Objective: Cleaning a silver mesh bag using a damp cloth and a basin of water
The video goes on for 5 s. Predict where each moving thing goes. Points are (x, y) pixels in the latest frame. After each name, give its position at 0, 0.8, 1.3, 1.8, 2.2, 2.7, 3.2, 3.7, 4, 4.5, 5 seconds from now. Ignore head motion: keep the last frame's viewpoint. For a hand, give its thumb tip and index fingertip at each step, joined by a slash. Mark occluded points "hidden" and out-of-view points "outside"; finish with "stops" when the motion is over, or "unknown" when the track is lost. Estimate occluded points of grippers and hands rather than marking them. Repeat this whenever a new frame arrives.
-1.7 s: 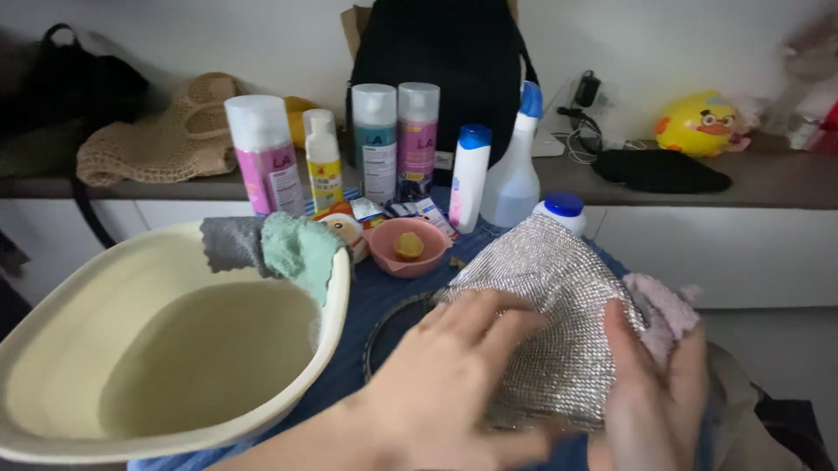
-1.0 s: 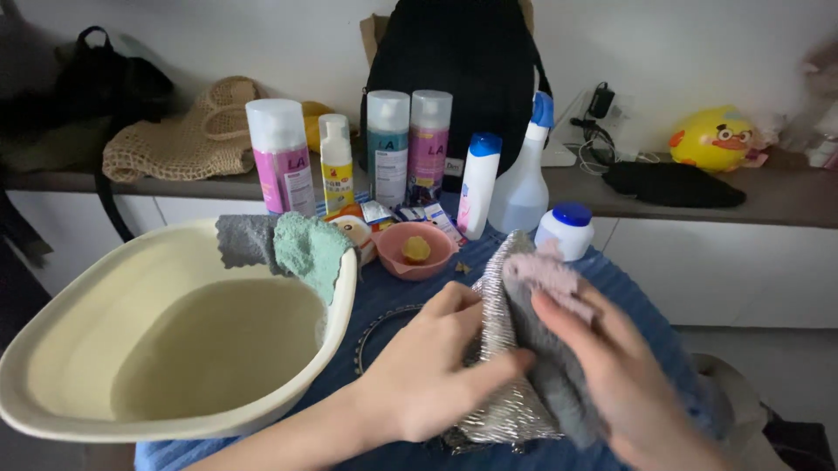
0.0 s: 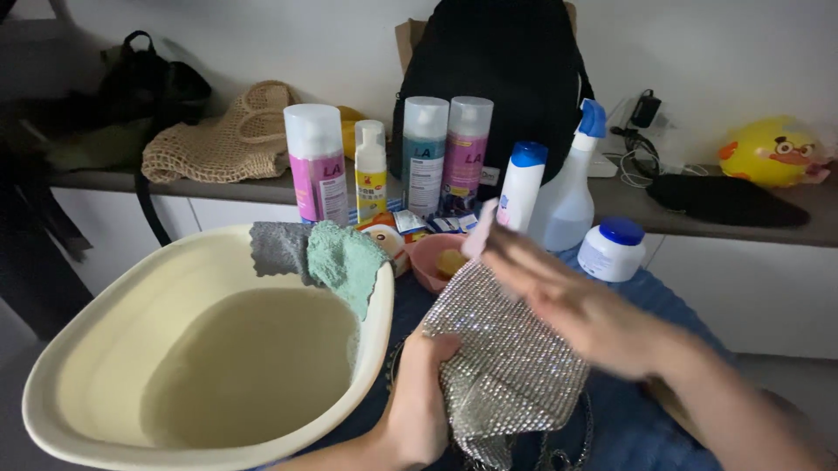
silver mesh bag: (504, 353) (521, 350) (526, 341) (507, 354) (509, 353) (505, 353) (519, 345) (519, 337) (513, 334) (519, 326) (574, 342)
pink and grey cloth: (484, 235) (533, 230) (472, 335) (511, 258) (531, 253) (513, 256) (456, 311) (436, 428) (530, 438) (599, 358) (632, 411)
left hand: (451, 337)/(481, 320) (450, 340)/(474, 302) (489, 325)/(498, 332) (450, 333)/(486, 312) (457, 338)/(496, 306) (446, 334)/(482, 323) (448, 337)/(460, 349) (447, 357)/(453, 322) (445, 307)/(484, 314) (484, 326)/(504, 315) (492, 325)/(512, 327)
right hand: (529, 288)/(480, 252) (564, 269)/(544, 238) (517, 388)/(476, 355) (545, 308)/(503, 253) (552, 308)/(531, 238) (546, 311)/(510, 246) (522, 379)/(464, 296) outside (499, 463)/(505, 469) (481, 418)/(540, 315) (648, 332)/(651, 353)

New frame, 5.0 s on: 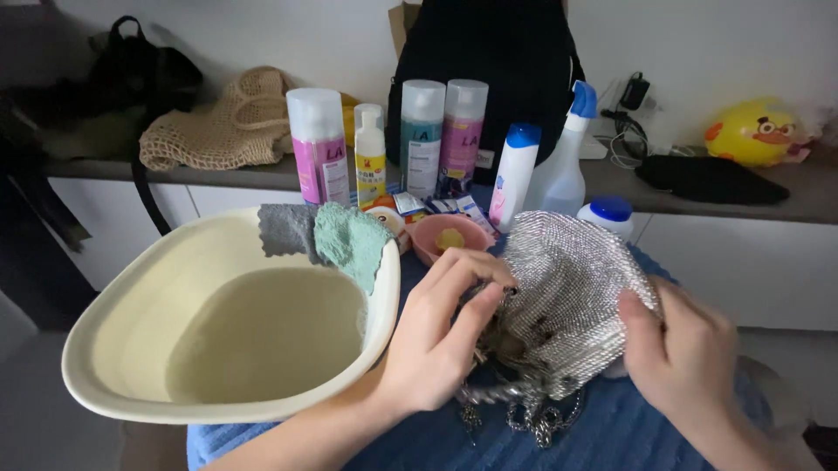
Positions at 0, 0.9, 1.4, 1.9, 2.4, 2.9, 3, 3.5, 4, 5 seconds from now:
silver mesh bag: (563, 304) (558, 306) (549, 307) (533, 312) (555, 292) (547, 287) (547, 289) (543, 297) (540, 311) (552, 325)
pink and grey cloth: (615, 366) (652, 367) (711, 307) (526, 237) (493, 309) (525, 332) (552, 339) (551, 305) (545, 284) (559, 256)
left hand: (491, 286)/(509, 288) (514, 378)/(485, 371) (495, 331)/(499, 330) (500, 315)/(512, 287) (450, 266)/(498, 275) (464, 279)/(510, 285) (484, 302)/(524, 300) (546, 358)/(548, 343) (532, 322)/(523, 342) (516, 303)/(504, 325)
right hand: (630, 295)/(633, 315) (652, 304)/(625, 289) (713, 315)/(730, 261) (524, 268)/(571, 273) (538, 323)/(480, 310) (540, 344)/(523, 318) (553, 331)/(541, 312) (562, 293)/(551, 272) (564, 265)/(561, 240) (583, 232)/(570, 216)

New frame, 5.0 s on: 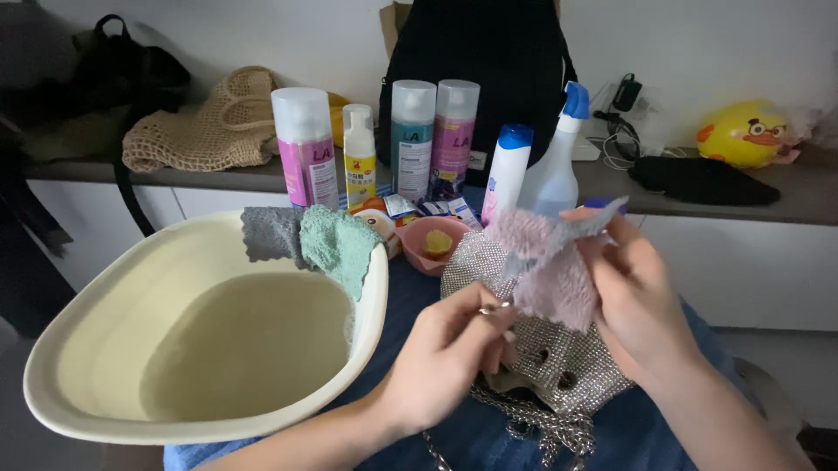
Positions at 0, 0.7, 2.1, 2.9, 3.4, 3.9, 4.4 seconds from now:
silver mesh bag: (550, 334) (546, 330) (553, 306) (554, 307) (541, 314) (553, 310) (552, 310)
pink and grey cloth: (557, 262) (546, 269) (544, 343) (555, 344) (566, 300) (519, 303) (496, 310)
left hand: (512, 311)/(501, 334) (481, 300)/(487, 324) (491, 292)/(472, 323) (512, 313)/(478, 312) (477, 284)/(496, 294) (475, 280)/(478, 264) (471, 283)/(485, 243)
right hand: (581, 237)/(568, 221) (587, 256)/(558, 241) (529, 308)/(518, 298) (535, 308)/(526, 296) (584, 265)/(592, 253) (534, 330)/(514, 322) (515, 341)/(501, 337)

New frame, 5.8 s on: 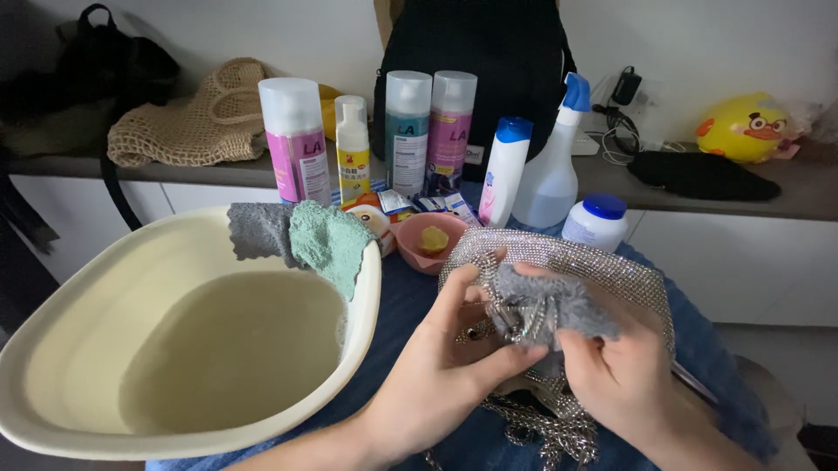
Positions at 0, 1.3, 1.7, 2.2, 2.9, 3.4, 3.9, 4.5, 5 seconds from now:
silver mesh bag: (557, 318) (569, 322) (583, 325) (593, 320) (562, 324) (578, 333) (569, 331) (557, 328) (557, 330)
pink and grey cloth: (550, 307) (507, 330) (561, 319) (542, 346) (572, 309) (575, 273) (559, 280) (615, 247) (559, 290)
left hand: (534, 352)/(502, 282) (469, 280)/(486, 238) (551, 258)/(577, 250) (538, 233)/(561, 231) (508, 249)/(535, 252) (565, 287)/(563, 274) (559, 281)/(536, 282) (512, 240)/(488, 250) (531, 251)/(507, 247)
right hand: (555, 310)/(530, 273) (513, 351)/(502, 264) (541, 305)/(527, 266) (540, 329)/(540, 240) (591, 262)/(568, 263) (604, 252)/(584, 259) (589, 272)/(560, 299) (657, 222)/(655, 215) (558, 298)/(537, 271)

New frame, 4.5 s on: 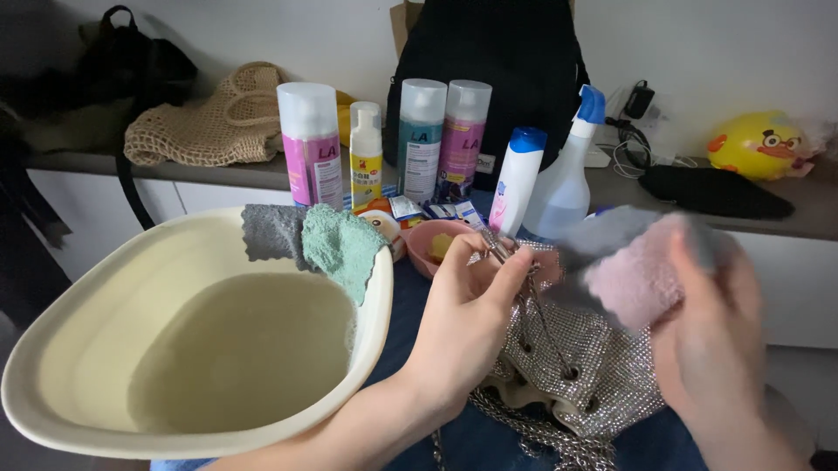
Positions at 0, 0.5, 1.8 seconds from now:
pink and grey cloth: (628, 262) (570, 303) (548, 339)
left hand: (525, 251)/(500, 261) (545, 263)/(520, 258) (540, 257)/(511, 260)
right hand: (673, 238)/(671, 231) (570, 312)/(548, 283) (550, 308)/(538, 334)

